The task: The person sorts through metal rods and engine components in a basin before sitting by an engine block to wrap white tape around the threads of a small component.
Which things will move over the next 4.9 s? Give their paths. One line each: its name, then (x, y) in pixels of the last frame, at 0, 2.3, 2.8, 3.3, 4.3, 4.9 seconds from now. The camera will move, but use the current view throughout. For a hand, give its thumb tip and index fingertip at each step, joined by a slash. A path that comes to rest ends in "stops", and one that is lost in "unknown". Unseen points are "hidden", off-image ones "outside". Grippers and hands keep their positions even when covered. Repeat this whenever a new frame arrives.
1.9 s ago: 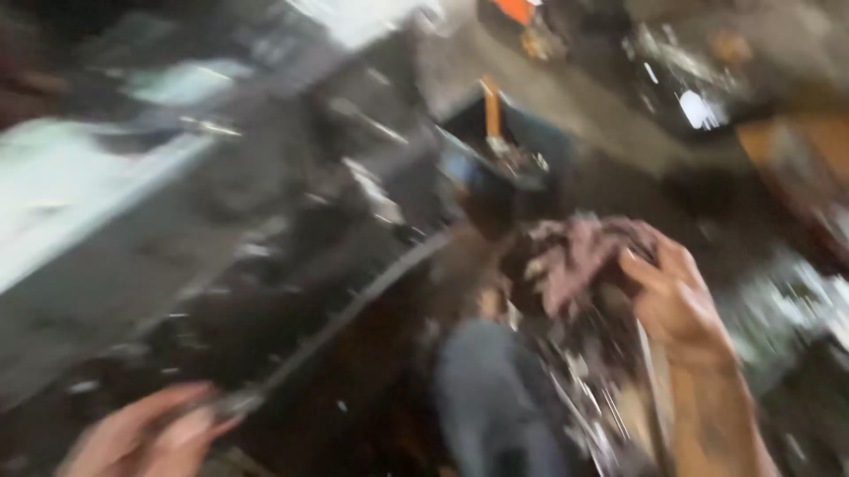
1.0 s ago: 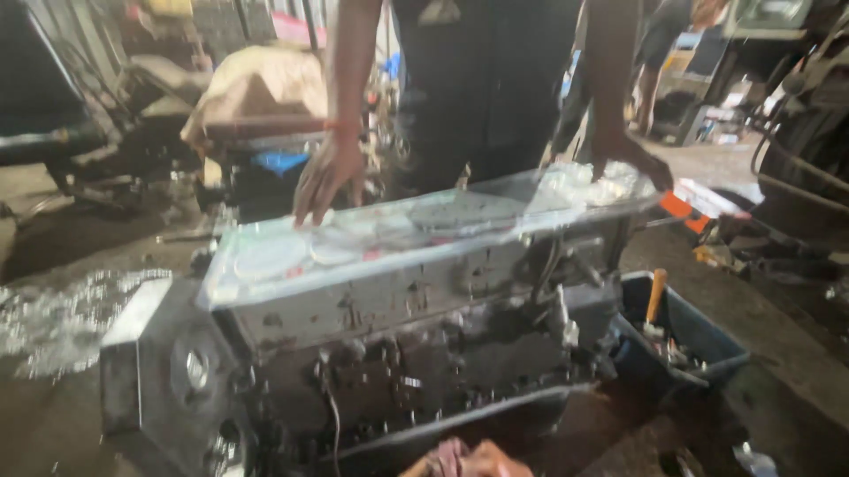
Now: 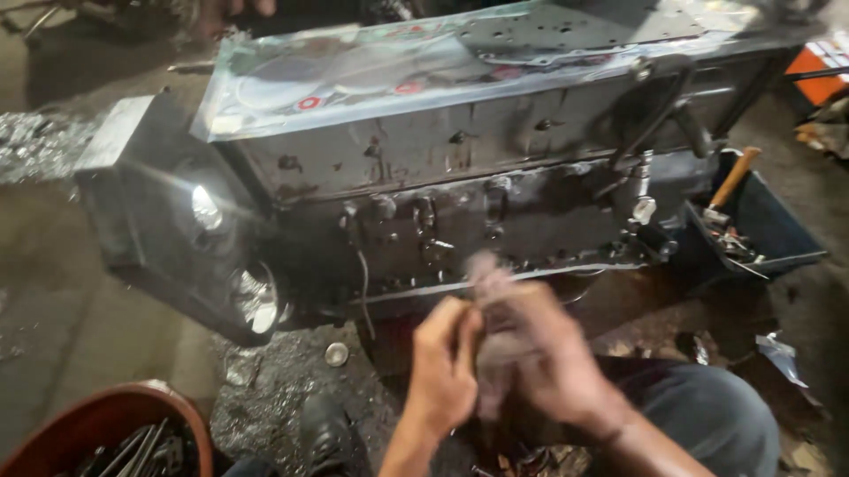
dirty pinkish-brown rag: (496, 331) (539, 332) hidden hidden hidden (603, 395)
small threaded metal fitting: hidden (438, 378) (419, 318) (424, 319) (376, 351) (357, 340)
left hand: (471, 311)/(474, 313) (435, 395)/(438, 389) (408, 338)/(409, 324) (417, 339)/(411, 320) (358, 348)/(369, 344) (335, 345)/(348, 366)
right hand: (539, 331)/(529, 287) (556, 324)/(556, 314) unknown

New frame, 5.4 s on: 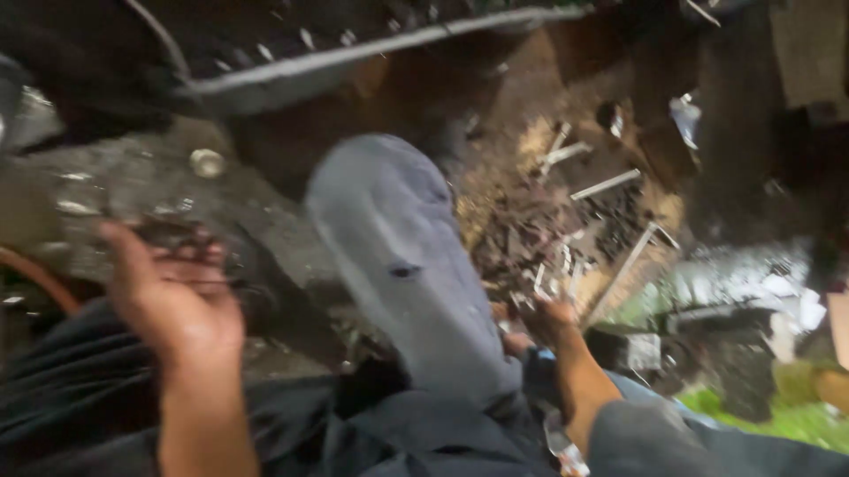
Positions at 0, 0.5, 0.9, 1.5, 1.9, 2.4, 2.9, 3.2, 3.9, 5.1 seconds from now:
small threaded metal fitting: (170, 236) (131, 230) hidden hidden hidden hidden hidden hidden hidden (172, 149)
flattened white and black sealant tube: hidden (685, 109) (271, 171) (281, 203) (283, 210) (289, 223) (310, 222) (271, 205) (275, 187) hidden
left hand: (106, 234)/(154, 237) (152, 180)/(182, 166) (220, 135)/(246, 116) (239, 148)/(256, 136) (259, 163)/(269, 157) (258, 176)/(279, 180) (266, 182)/(271, 179) (232, 153)/(255, 149) (238, 165)/(256, 165) (139, 130)/(120, 102)
right hand: (542, 321)/(548, 315) (663, 106)/(661, 97) (271, 141)/(261, 124) (272, 134)/(270, 143) (289, 152)/(283, 160) (295, 172)/(286, 174) (312, 176)/(306, 164) (272, 153)/(265, 127) (271, 162)/(242, 136) unknown

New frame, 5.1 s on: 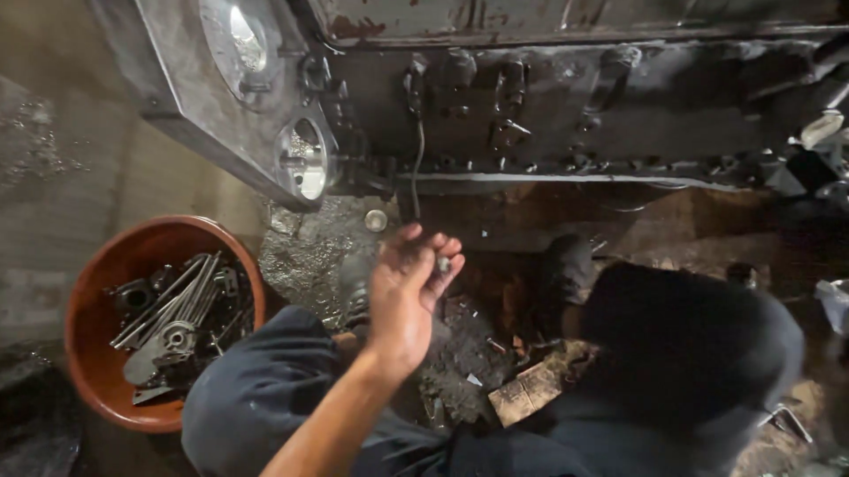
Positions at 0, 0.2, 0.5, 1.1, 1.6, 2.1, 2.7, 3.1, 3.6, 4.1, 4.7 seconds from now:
small threaded metal fitting: (442, 265) (439, 236) (434, 240) (481, 226) (494, 234) (493, 236) (494, 241) (487, 237) (471, 241) (487, 238) (494, 238)
left hand: (429, 251)/(421, 231) (425, 226)/(424, 209) (422, 238)/(426, 209) (463, 226)/(461, 196) (479, 241)/(479, 211) (476, 242)/(475, 220) (475, 240)/(473, 228) (469, 228)/(468, 225) (453, 226)/(453, 230) (467, 231)/(463, 232) (474, 241)/(474, 222)

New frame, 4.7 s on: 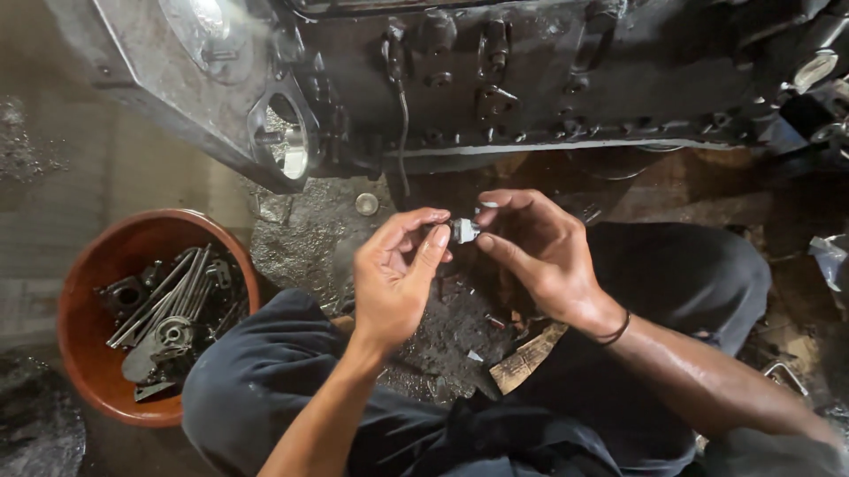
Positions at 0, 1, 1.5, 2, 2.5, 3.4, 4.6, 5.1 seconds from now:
small threaded metal fitting: (460, 231) (462, 232) (443, 226) (450, 233) (446, 230) (447, 238) stops
left hand: (440, 235)/(439, 214) (441, 234)/(437, 223) (425, 220)/(429, 217) (425, 224)/(430, 223) (422, 220)/(425, 218) (423, 221)/(429, 223) (429, 229)/(434, 254) (418, 223)/(423, 267)
right hand: (485, 243)/(486, 196) (491, 269)/(466, 220) (490, 272)/(460, 221) (484, 262)/(455, 202) (481, 276)/(443, 230) (498, 283)/(452, 243) (478, 273)/(452, 232) (489, 289)/(449, 254)

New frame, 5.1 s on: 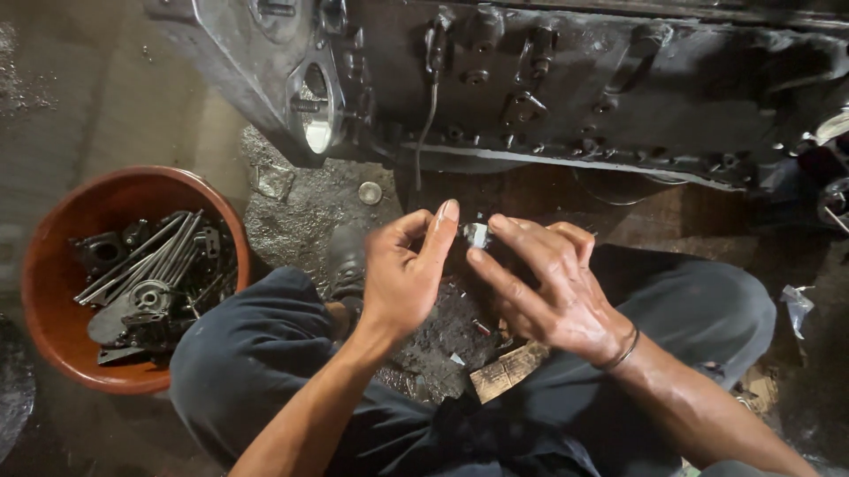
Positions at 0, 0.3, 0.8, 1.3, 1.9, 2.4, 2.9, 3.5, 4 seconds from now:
left hand: (450, 211)/(447, 257) (462, 225)/(457, 265) (462, 223)/(452, 262) (463, 220)/(456, 251) (461, 211)/(459, 240) (460, 218)/(453, 248) (452, 219)/(449, 253) (461, 219)/(457, 251) (462, 216)/(451, 260)
right hand: (508, 288)/(479, 247) (506, 271)/(482, 225) (515, 287)/(494, 224) (517, 301)/(496, 230) (502, 307)/(484, 218) (518, 286)/(488, 220) (543, 254)/(495, 235) (525, 292)/(494, 228) (526, 262)/(479, 244)

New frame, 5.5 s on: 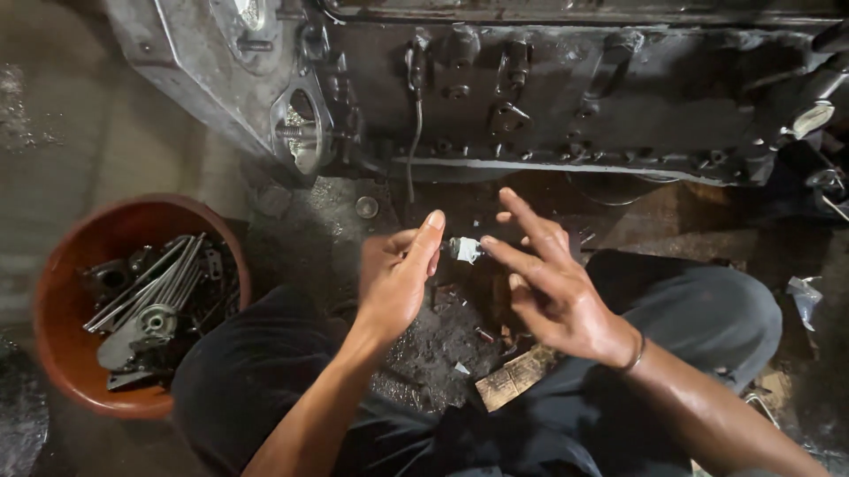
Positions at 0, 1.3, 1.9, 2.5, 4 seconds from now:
small threaded metal fitting: (463, 249) (464, 241) (458, 233) (468, 238) (485, 243)
left hand: (437, 217)/(433, 266) (439, 221)/(432, 266) (433, 223)/(441, 247) (445, 227)/(445, 257) (465, 254)/(466, 238)
right hand: (524, 289)/(485, 244) (508, 278)/(473, 227) (524, 291)/(477, 244) (516, 284)/(477, 239) (523, 285)/(501, 230)

